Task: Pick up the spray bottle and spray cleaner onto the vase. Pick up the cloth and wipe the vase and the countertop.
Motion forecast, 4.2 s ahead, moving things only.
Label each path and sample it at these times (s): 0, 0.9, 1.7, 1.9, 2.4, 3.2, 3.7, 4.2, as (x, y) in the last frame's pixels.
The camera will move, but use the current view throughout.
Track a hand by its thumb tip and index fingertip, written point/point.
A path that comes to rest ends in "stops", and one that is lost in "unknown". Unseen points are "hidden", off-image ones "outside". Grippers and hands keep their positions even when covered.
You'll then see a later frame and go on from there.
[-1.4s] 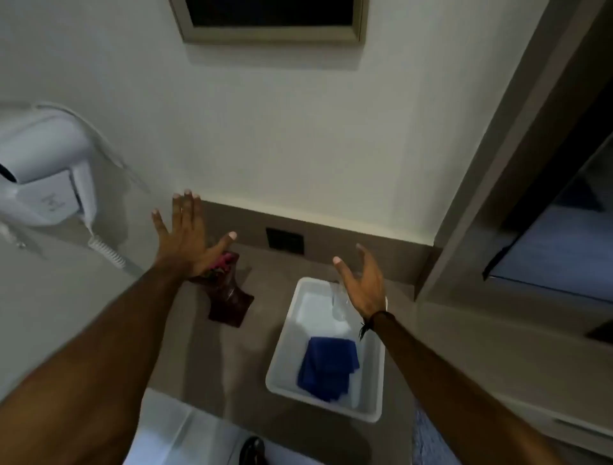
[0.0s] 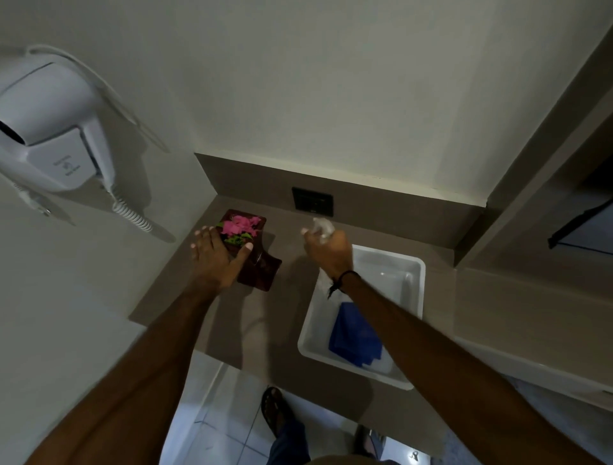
clear spray bottle: (324, 237) (374, 262) stops
blue cloth: (353, 336) (355, 335) (260, 256) (269, 262) (252, 255) (254, 254) (273, 264) (273, 253)
right hand: (305, 232)/(312, 245) (360, 325)/(374, 313) (259, 260)/(261, 259) (269, 278)/(268, 278) (258, 255)/(255, 259) (258, 250)/(253, 246) (270, 275)/(270, 271) (288, 243)/(284, 244)

